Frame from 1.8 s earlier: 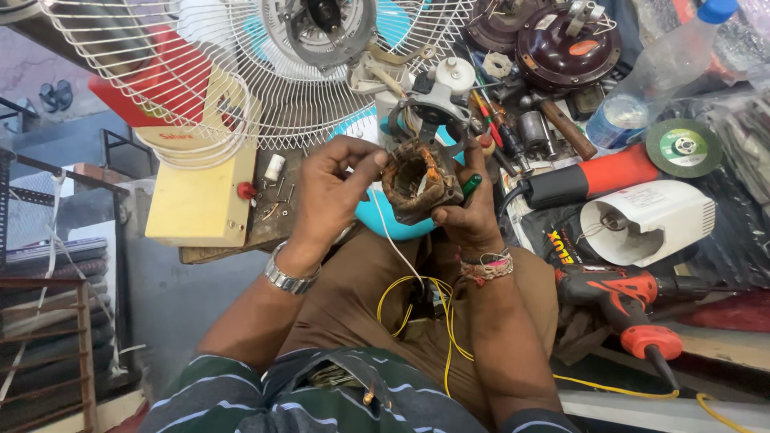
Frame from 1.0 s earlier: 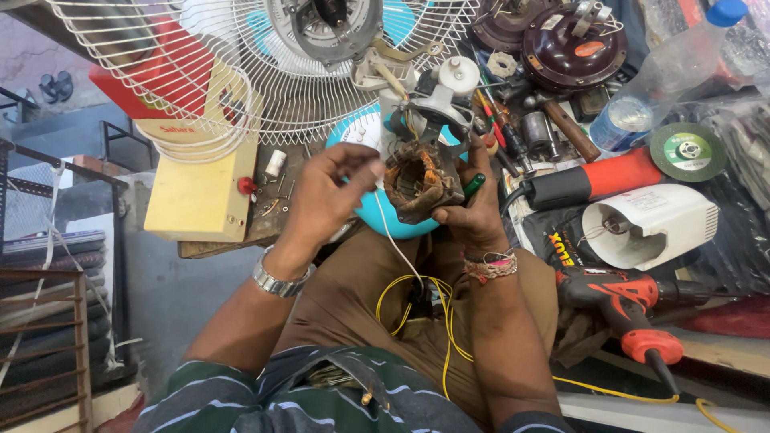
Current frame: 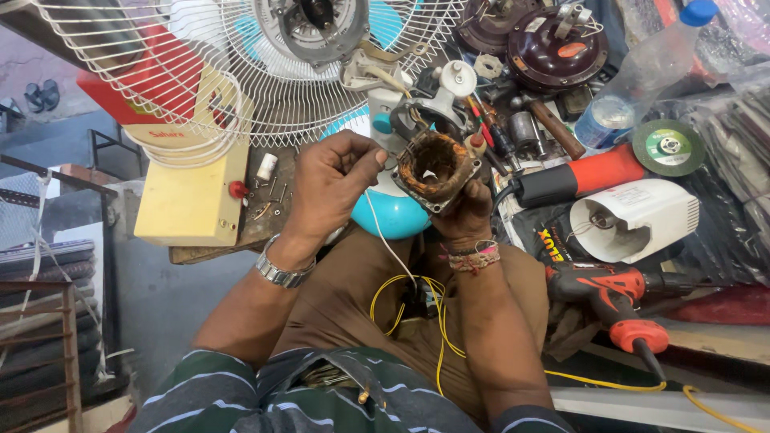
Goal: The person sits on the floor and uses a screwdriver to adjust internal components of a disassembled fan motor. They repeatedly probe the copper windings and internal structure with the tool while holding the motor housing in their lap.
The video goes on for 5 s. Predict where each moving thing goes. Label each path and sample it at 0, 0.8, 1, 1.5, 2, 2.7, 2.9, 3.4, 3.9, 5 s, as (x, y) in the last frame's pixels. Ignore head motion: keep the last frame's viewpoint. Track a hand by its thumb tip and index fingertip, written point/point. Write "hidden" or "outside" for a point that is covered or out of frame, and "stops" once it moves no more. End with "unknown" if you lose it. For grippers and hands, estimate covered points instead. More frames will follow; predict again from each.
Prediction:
fan motor stator with copper windings: (436, 170) (433, 171) (430, 171) (411, 176) (406, 178) (402, 177) (402, 177) stops
green-handled screwdriver: hidden hidden hidden (459, 182) (452, 185) (449, 185) stops
grey motor housing with white gear: (444, 101) (442, 101) (440, 101) (443, 104) (436, 107) (430, 110) (431, 111) (428, 111) (423, 113) (415, 127)
left hand: (383, 156)/(381, 158) (377, 154)/(376, 155) (371, 156)/(370, 158) (363, 181)/(373, 178) (372, 175)/(371, 185) (368, 166)/(367, 186) (365, 165)/(369, 187) (365, 165)/(367, 185) (379, 172)/(368, 179) (363, 165)/(365, 171)
right hand: (473, 187)/(445, 146) (469, 190)/(439, 147) (462, 193)/(437, 144) (422, 211)/(449, 122) (412, 216)/(449, 123) (407, 212)/(447, 122) (408, 211)/(444, 122) (406, 212)/(448, 123) (401, 215)/(444, 124) (405, 218)/(442, 127)

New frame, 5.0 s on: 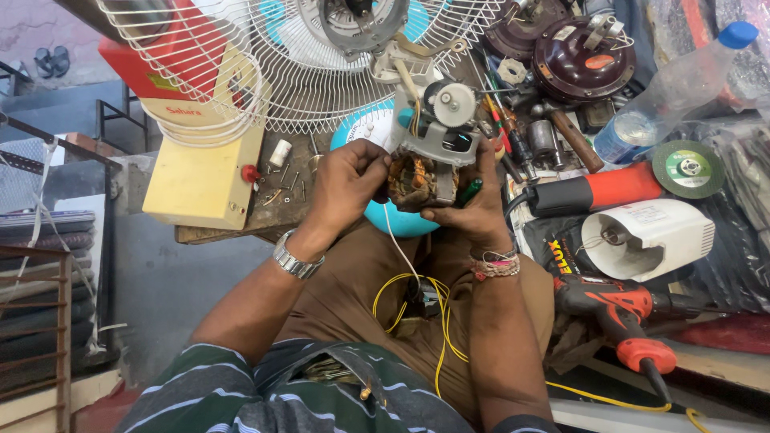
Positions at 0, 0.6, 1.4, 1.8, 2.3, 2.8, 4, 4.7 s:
fan motor stator with copper windings: (421, 179) (435, 178) (442, 176) stops
green-handled screwdriver: (470, 190) (483, 181) (488, 177) stops
grey motor housing with white gear: (443, 125) (461, 119) stops
left hand: (387, 159)/(388, 165) (395, 159)/(396, 165) (400, 147)/(395, 131) (404, 146)/(400, 140) (406, 171)/(402, 164) (408, 189)/(406, 180) (380, 166)/(378, 147) (386, 162)/(385, 157)
right hand: (424, 216)/(469, 127) (449, 206)/(480, 131) (462, 201)/(480, 130) (462, 203)/(475, 125) (460, 203)/(473, 125) (454, 206)/(471, 126) (463, 203)/(477, 125) (463, 202)/(475, 126)

